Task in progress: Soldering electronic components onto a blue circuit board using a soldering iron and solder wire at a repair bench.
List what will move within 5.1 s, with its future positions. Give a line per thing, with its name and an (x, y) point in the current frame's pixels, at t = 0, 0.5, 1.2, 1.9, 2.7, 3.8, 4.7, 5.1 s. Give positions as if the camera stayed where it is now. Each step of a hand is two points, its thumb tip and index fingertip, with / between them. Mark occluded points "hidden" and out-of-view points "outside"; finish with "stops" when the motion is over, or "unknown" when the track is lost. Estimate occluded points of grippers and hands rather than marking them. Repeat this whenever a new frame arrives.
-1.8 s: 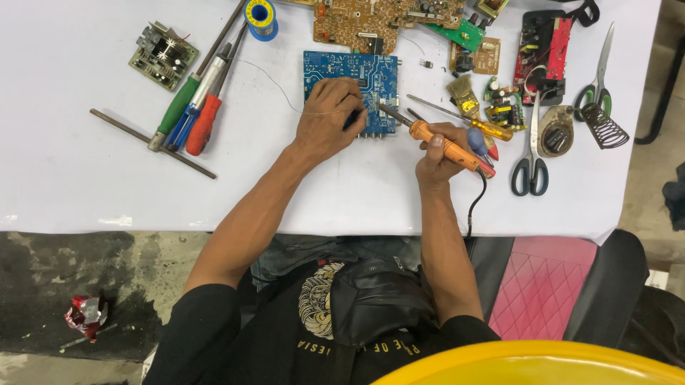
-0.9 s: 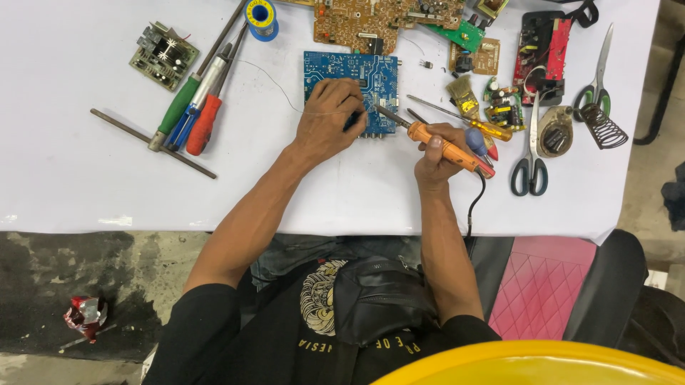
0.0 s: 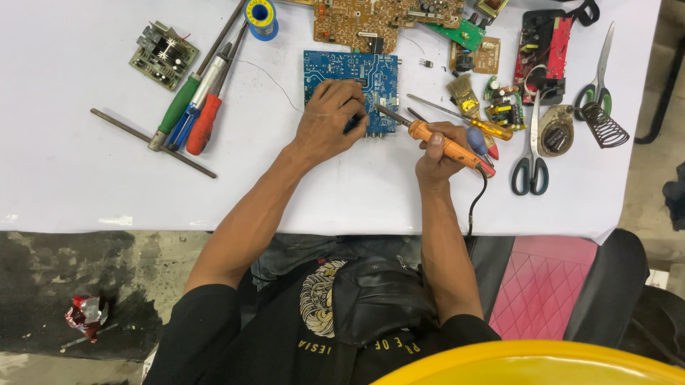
orange soldering iron: (437, 140) (436, 142) (437, 142) (443, 100) (405, 92) (453, 81) (447, 105) (451, 104)
thin solder wire: (294, 107) (294, 107) (296, 107) (290, 110) (289, 95) (305, 97) (306, 90) (303, 89)
left hand: (366, 117)/(362, 115) (367, 117)/(361, 116) (367, 118)/(361, 116) (371, 115)/(369, 116) (376, 93)/(375, 93) (381, 76)/(381, 73) (376, 72)/(376, 68) (374, 70)/(376, 66)
right hand: (437, 134)/(430, 129) (438, 136)/(429, 130) (442, 138)/(431, 131) (422, 116)/(429, 102) (381, 100)/(387, 98) (457, 87)/(453, 69) (458, 105)/(445, 99) (469, 105)/(460, 102)

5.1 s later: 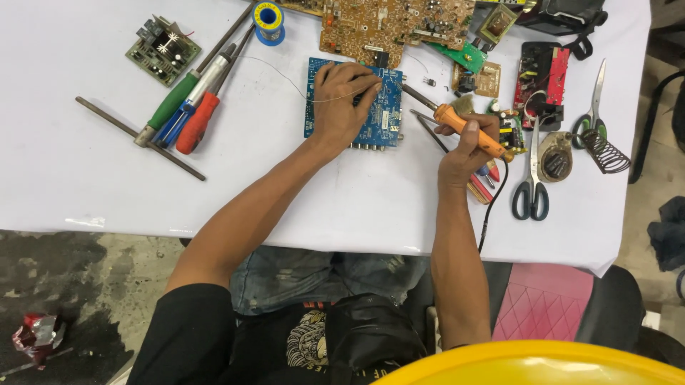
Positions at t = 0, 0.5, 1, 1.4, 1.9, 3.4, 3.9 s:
orange soldering iron: (455, 122) (446, 123) (443, 123) (440, 123) (440, 126) (438, 124) (434, 125)
right hand: (474, 123)/(464, 121) (461, 122)/(453, 120) (458, 125)/(451, 122) (455, 124)/(449, 122) (455, 128)/(449, 124) (451, 125)/(446, 121) (448, 126)/(442, 122)

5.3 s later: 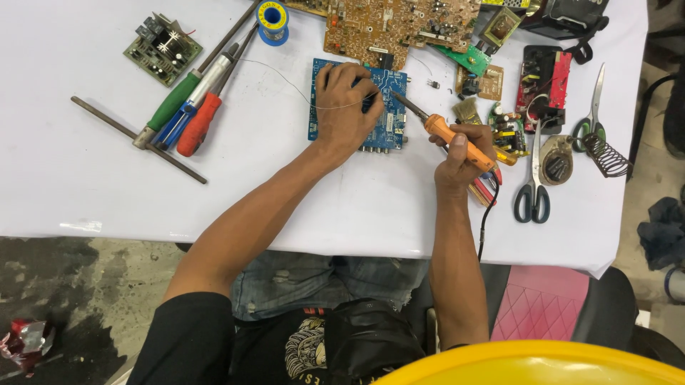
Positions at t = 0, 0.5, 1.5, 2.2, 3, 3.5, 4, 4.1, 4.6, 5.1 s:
left hand: (378, 91)/(375, 92) (376, 92)/(375, 93) (379, 98)/(376, 98) (369, 100)/(369, 99) (372, 101)/(369, 100) (369, 98)/(368, 101) (369, 100)/(367, 103) (368, 106)/(367, 106) stops

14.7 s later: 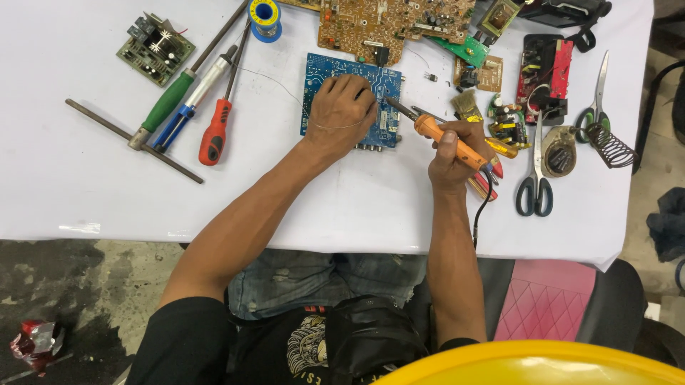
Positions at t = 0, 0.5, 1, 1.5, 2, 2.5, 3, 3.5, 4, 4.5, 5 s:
right hand: (451, 132)/(444, 128) (449, 132)/(440, 128) (452, 132)/(442, 129) (455, 129)/(446, 126) (467, 130)/(455, 127) (458, 132)/(446, 129) stops

